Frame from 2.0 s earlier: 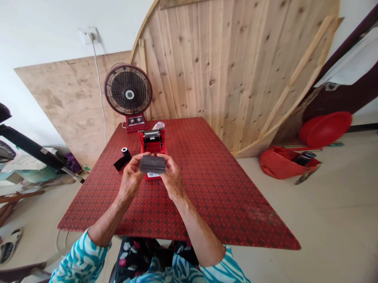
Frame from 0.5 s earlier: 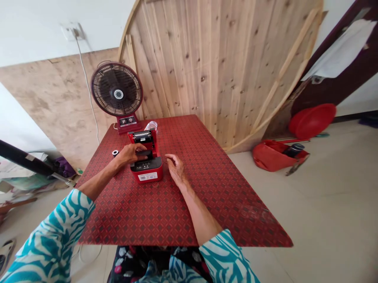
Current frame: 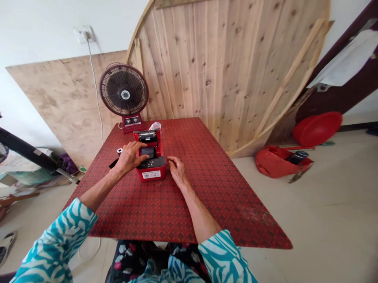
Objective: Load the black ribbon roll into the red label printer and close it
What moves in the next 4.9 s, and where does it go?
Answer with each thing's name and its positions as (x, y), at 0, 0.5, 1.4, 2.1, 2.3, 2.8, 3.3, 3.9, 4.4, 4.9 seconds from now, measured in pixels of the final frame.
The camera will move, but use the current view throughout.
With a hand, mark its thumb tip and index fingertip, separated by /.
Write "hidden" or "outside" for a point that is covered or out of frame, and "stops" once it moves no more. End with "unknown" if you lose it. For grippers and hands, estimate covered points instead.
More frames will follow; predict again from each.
black ribbon roll: (147, 152) (148, 153) (145, 154) (149, 156) (148, 158) (148, 158) (148, 160) hidden hidden hidden
left hand: (147, 155)/(147, 149) (139, 149)/(146, 145) (137, 156)/(139, 150) (146, 156)/(148, 157) (149, 166)/(150, 168) (150, 173)/(154, 173) (149, 174)/(154, 174) (141, 164)/(142, 159) (141, 156)/(137, 148) (140, 162)/(140, 151)
right hand: (170, 161)/(166, 159) (169, 154)/(164, 151) (152, 150)/(151, 152) (160, 149)/(156, 148) (169, 142)/(165, 142) (159, 133)/(156, 130) (159, 141)/(157, 143) (160, 154)/(160, 148) (163, 153)/(161, 144) (168, 153)/(165, 148)

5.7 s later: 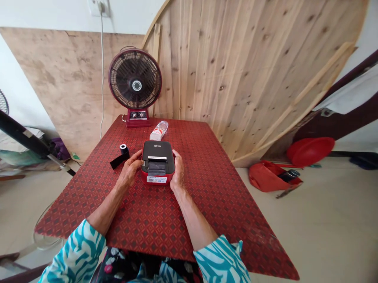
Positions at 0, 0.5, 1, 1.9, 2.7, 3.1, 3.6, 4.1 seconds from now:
black ribbon roll: hidden (155, 155) (155, 155) (155, 153) (159, 153) (136, 140) stops
left hand: (144, 162)/(146, 149) (144, 162)/(145, 149) (145, 151)/(144, 144) (156, 154)/(158, 156) (155, 156)/(161, 152) (136, 143)/(135, 135) unknown

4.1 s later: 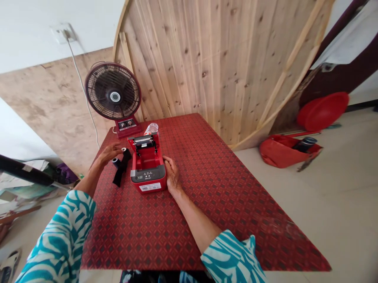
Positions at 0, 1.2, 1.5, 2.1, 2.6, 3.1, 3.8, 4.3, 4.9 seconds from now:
black ribbon roll: (116, 163) (136, 164) (145, 160) (146, 160) (146, 164) (149, 167) (146, 168) (146, 169) hidden
left hand: (124, 150)/(122, 145) (139, 172)/(137, 161) (149, 164)/(149, 160) (150, 164)/(155, 155) (151, 164)/(155, 159) (146, 172)/(150, 170) (145, 185)/(148, 184) (145, 187)/(148, 184) (132, 163)/(133, 159)

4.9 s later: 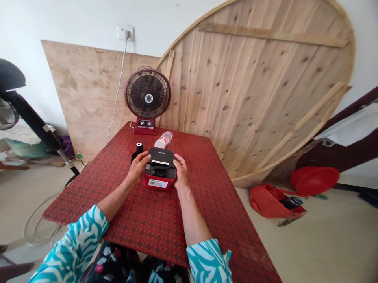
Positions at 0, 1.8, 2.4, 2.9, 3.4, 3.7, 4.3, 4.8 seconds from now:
black ribbon roll: hidden (161, 164) (161, 164) (161, 161) (165, 157) (125, 144) (126, 153) (126, 153)
left hand: (150, 156)/(149, 153) (149, 166)/(151, 154) (155, 158)/(158, 153) (163, 154)/(164, 152) (160, 161)/(165, 153) (126, 147)/(124, 139) (128, 144)/(130, 141) (139, 146)/(139, 144)

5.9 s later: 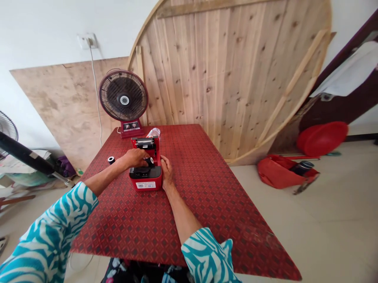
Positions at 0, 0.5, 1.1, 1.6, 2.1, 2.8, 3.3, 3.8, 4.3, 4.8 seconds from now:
left hand: (146, 164)/(150, 161) (148, 164)/(152, 163) (146, 168)/(149, 168) (145, 181)/(148, 180) (144, 185)/(147, 180) (138, 162)/(135, 153) (138, 163)/(136, 154) (134, 171)/(136, 158) stops
right hand: (163, 160)/(160, 156) (163, 160)/(160, 156) (163, 160)/(160, 156) (163, 158)/(161, 155) (163, 143)/(157, 147) (160, 157)/(160, 153) (161, 157)/(161, 152) unknown

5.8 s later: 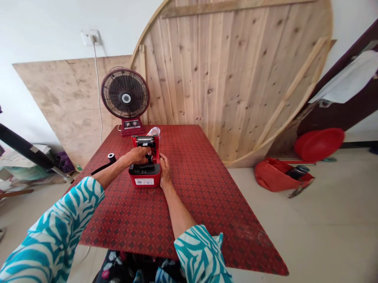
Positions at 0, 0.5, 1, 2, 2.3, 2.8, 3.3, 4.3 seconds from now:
black ribbon roll: (148, 158) (123, 145) (126, 153) (123, 151) stops
black ribbon roll: (112, 158) (112, 158) (112, 158) (111, 159) (140, 155) (149, 157) (146, 161) (145, 163)
left hand: (145, 162)/(150, 157) (128, 150)/(127, 141) (126, 154)/(126, 149) (112, 161)/(110, 156) (137, 158)/(142, 153) (146, 161)/(150, 157) (146, 163)/(150, 164) (145, 172)/(147, 171)

